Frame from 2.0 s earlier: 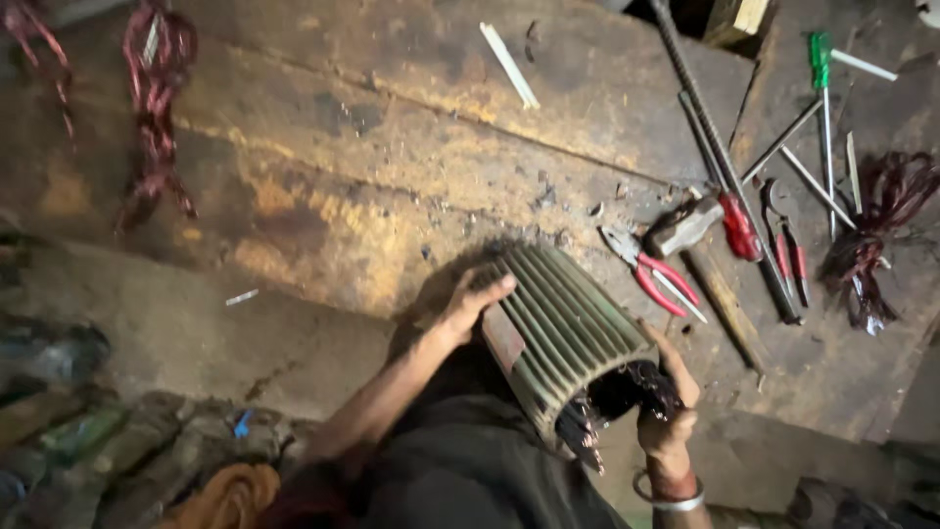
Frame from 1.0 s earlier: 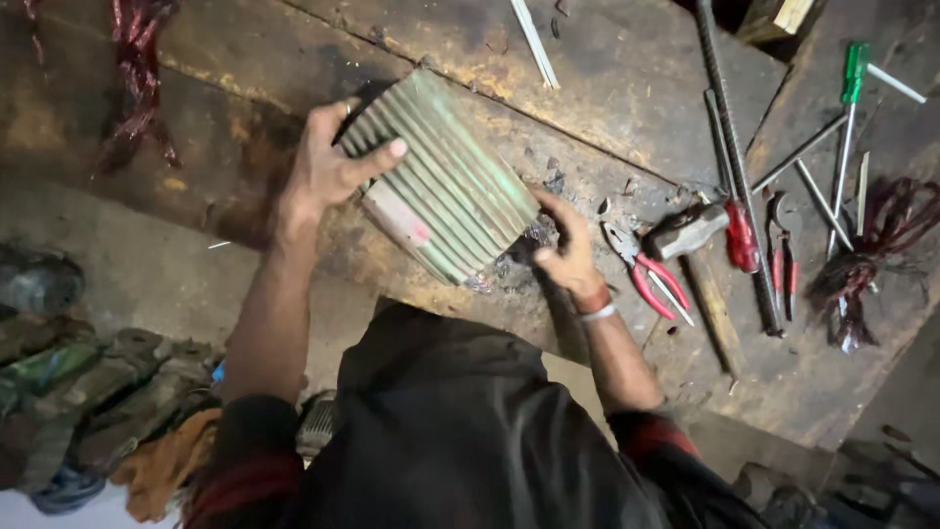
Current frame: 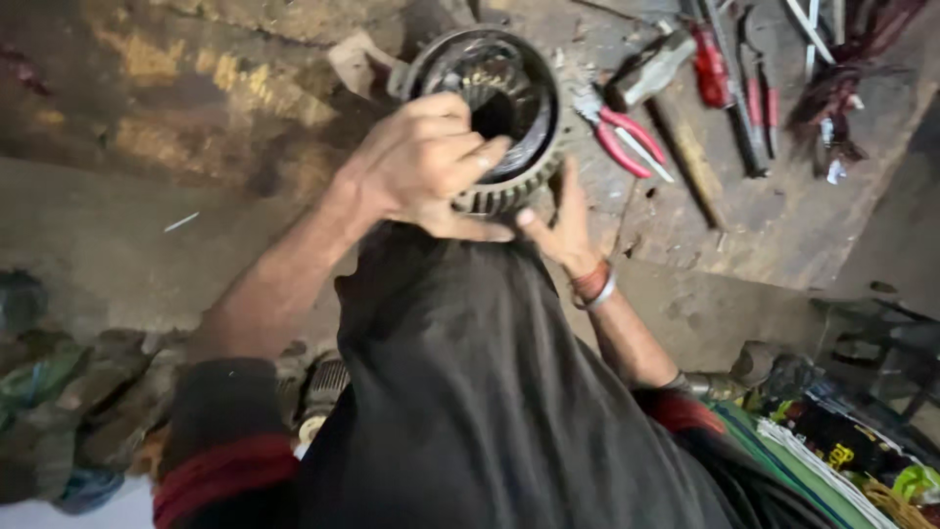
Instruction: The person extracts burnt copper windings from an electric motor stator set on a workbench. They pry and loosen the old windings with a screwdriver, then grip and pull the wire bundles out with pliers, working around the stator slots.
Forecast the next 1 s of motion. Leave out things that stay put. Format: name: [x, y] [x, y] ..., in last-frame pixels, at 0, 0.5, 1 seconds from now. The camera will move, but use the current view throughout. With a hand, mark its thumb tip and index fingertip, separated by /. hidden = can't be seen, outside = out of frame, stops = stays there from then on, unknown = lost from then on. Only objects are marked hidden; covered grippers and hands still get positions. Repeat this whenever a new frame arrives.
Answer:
left hand: [491, 227]/[483, 147] [530, 189]/[433, 34] [515, 181]/[437, 53]
right hand: [505, 204]/[560, 132] [710, 50]/[721, 37] [704, 71]/[737, 42]

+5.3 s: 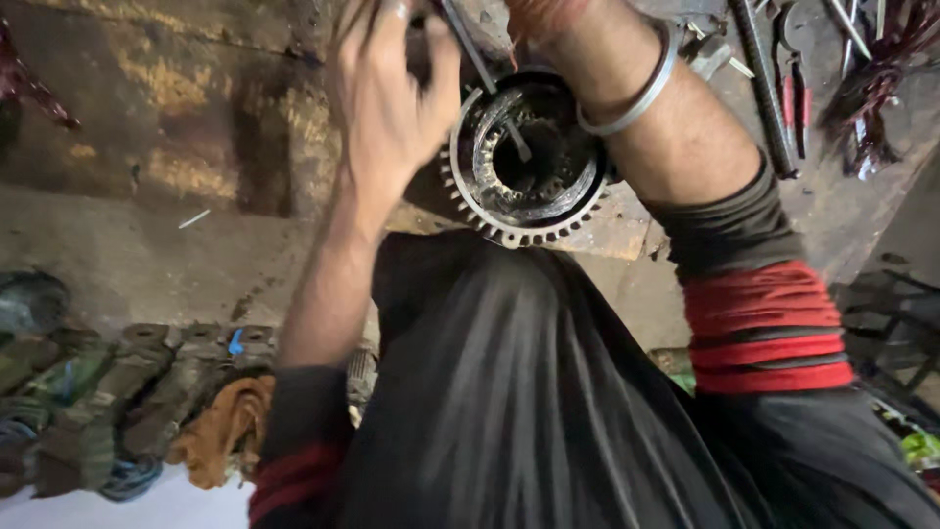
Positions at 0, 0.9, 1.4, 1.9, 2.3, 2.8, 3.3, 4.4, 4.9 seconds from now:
ribbed motor stator housing: [526, 159] [509, 174] [519, 152] [523, 148] [515, 152] [517, 144] [520, 150] [522, 164] [552, 144]
red-handled screwdriver: hidden hidden [643, 275] [850, 198] [775, 275] [704, 317] [658, 372] hidden hidden
burnt copper winding bundle: hidden hidden [517, 133] [515, 124] [512, 124] [507, 119] [517, 124] [548, 154] [548, 154]
left hand: [450, 45]/[438, 48] [457, 20]/[431, 63] outside/[424, 35] [510, 157]/[489, 127] [497, 157]/[489, 120] [498, 139]/[488, 112] [513, 160]/[495, 108] [541, 237]/[520, 209] [686, 346]/[683, 263]

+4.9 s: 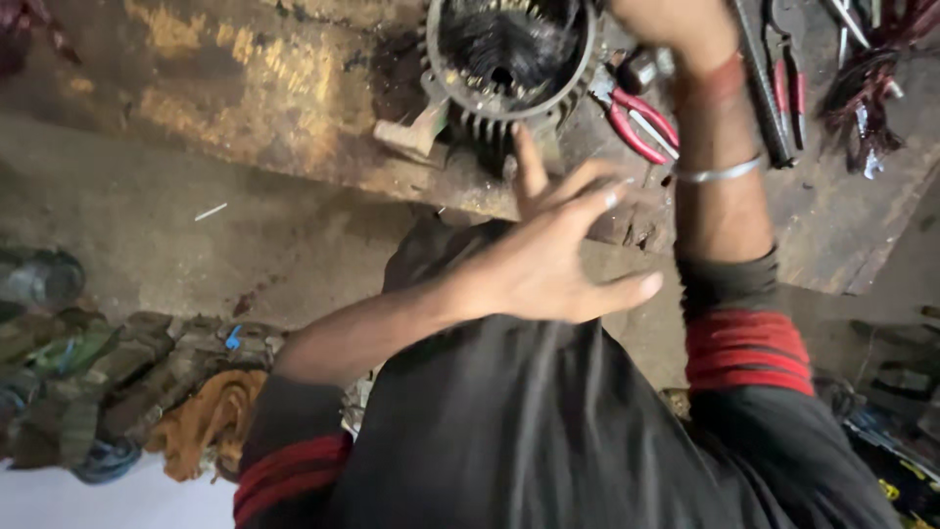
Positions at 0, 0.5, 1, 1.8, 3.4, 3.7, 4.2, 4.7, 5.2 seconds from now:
ribbed motor stator housing: [510, 66] [479, 69] [496, 96] [502, 85] [488, 78] [487, 72] [491, 74] [491, 110] [469, 97]
red-handled screwdriver: hidden hidden [691, 344] [529, 232] [722, 108] [726, 123] [732, 150] [686, 348] [514, 344]
burnt copper winding bundle: [502, 41] [476, 49] [507, 72] [510, 65] [502, 57] [493, 53] [497, 55] [496, 103] [489, 98]
left hand: [649, 290]/[647, 200] [486, 87]/[491, 23] [496, 91]/[491, 57] [508, 82]/[501, 38] [466, 34]/[477, 29] [456, 77]/[489, 25] [469, 70]/[499, 2] [473, 114]/[462, 47] [447, 141]/[493, 59]

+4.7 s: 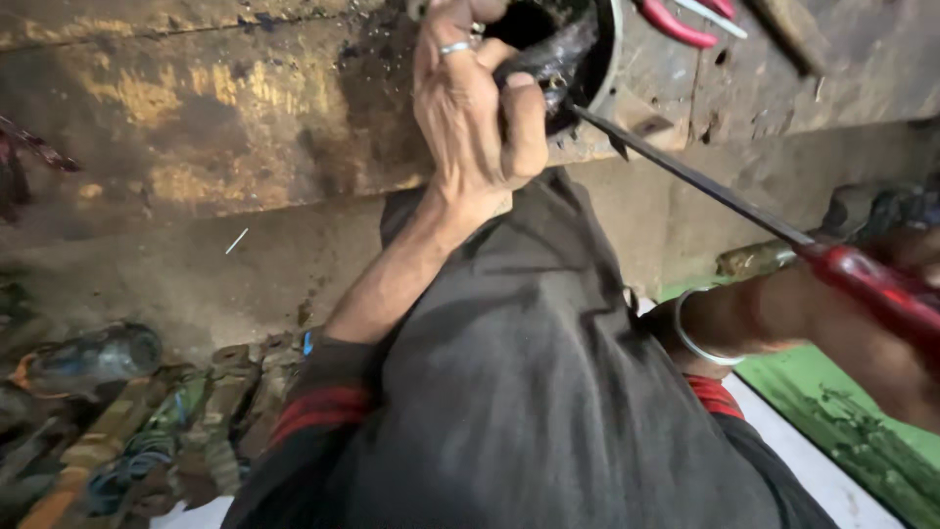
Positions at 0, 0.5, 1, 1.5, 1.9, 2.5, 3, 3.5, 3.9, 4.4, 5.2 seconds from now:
ribbed motor stator housing: [543, 66] [511, 58] [513, 62] [512, 61] [510, 58] [518, 67] [517, 70] [505, 63] [499, 65] stops
red-handled screwdriver: [808, 247] [654, 310] [630, 287] [640, 273] [620, 280] [645, 273] [635, 269] [628, 252] [624, 250] [584, 230] [690, 242]
burnt copper winding bundle: [555, 59] [535, 55] [529, 59] [523, 55] [521, 57] [525, 52] [509, 50] [513, 54] [506, 58] [500, 83] [489, 54]
left hand: [523, 77]/[488, 1] [497, 117]/[530, 1] [496, 113]/outside [493, 107]/outside [488, 96]/outside [489, 91]/[483, 10] [484, 89]/[483, 13] [474, 95]/[479, 12] [485, 109]/[470, 34] [487, 146]/[466, 66] [517, 126]/[486, 16]
right hand: outside/[939, 325] [720, 438]/[746, 421] [689, 376]/[716, 376] [649, 355]/[664, 287] [652, 361]/[629, 313] [647, 347]/[650, 284] [649, 344]/[648, 280] [641, 311]/[630, 258] [607, 301]/[631, 261] [591, 263]/[594, 240] [665, 261]/[675, 243]

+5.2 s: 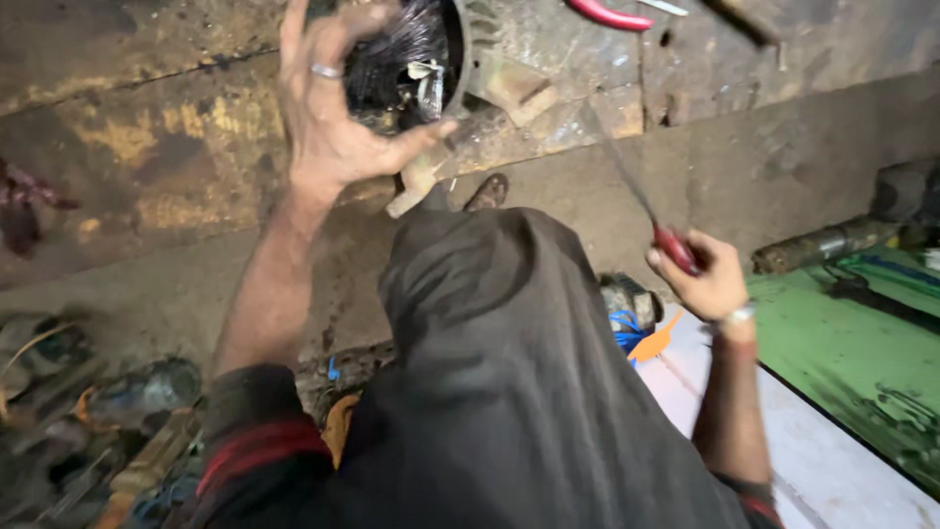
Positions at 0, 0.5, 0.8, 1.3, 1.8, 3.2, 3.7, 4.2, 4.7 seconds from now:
ribbed motor stator housing: [404, 66] [409, 46] [418, 44] [423, 57] [409, 68] [413, 55] [406, 60] [401, 63] [394, 45]
red-handled screwdriver: [654, 223] [561, 62] [577, 62] stops
red-handled combination pliers: [605, 13] [605, 13] outside [670, 44] [528, 146] [516, 168] [484, 163] [484, 174] [463, 164]
burnt copper winding bundle: [399, 59] [428, 43] [453, 50] [460, 63] [430, 58] [446, 79] [440, 96] [423, 52] [419, 40]
left hand: [444, 124]/[386, 24] [469, 121]/[430, 91] [484, 133]/[459, 125] [486, 126]/[454, 133] [466, 118]/[431, 111] [469, 155]/[434, 148] [444, 188]/[435, 158] [458, 159]/[427, 144] [436, 162]/[414, 93]
right hand: [641, 248]/[652, 229] [586, 65]/[601, 36] [585, 36]/outside [708, 197]/[682, 177] [628, 230]/[552, 227] [572, 243]/[558, 243] [456, 188]/[462, 157] [564, 252]/[512, 241] [496, 196]/[481, 186]

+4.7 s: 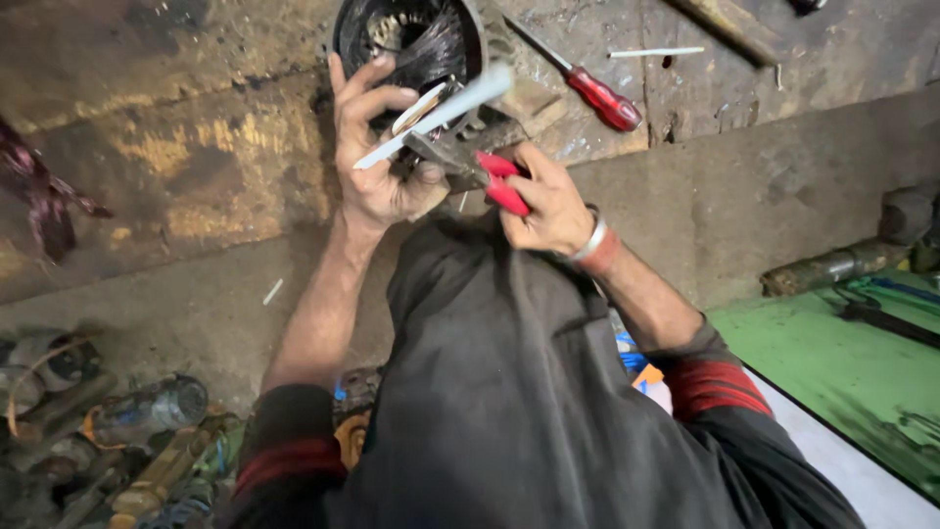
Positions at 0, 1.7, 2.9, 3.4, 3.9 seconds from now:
ribbed motor stator housing: [411, 62] [432, 110] [427, 93] [430, 110] [439, 106]
red-handled combination pliers: [473, 166] [527, 163] [513, 200] [538, 208] [520, 200]
burnt copper winding bundle: [433, 59] hidden [522, 3] [514, 79] [527, 56]
left hand: [448, 167]/[428, 106] [643, 109]/[632, 85] [554, 56]/[570, 21] [513, 162]/[560, 28] [535, 98]/[545, 39]
right hand: [503, 203]/[489, 193] [566, 228]/[559, 184] [526, 266]/[522, 261] [558, 277]/[537, 203] [543, 285]/[525, 269]

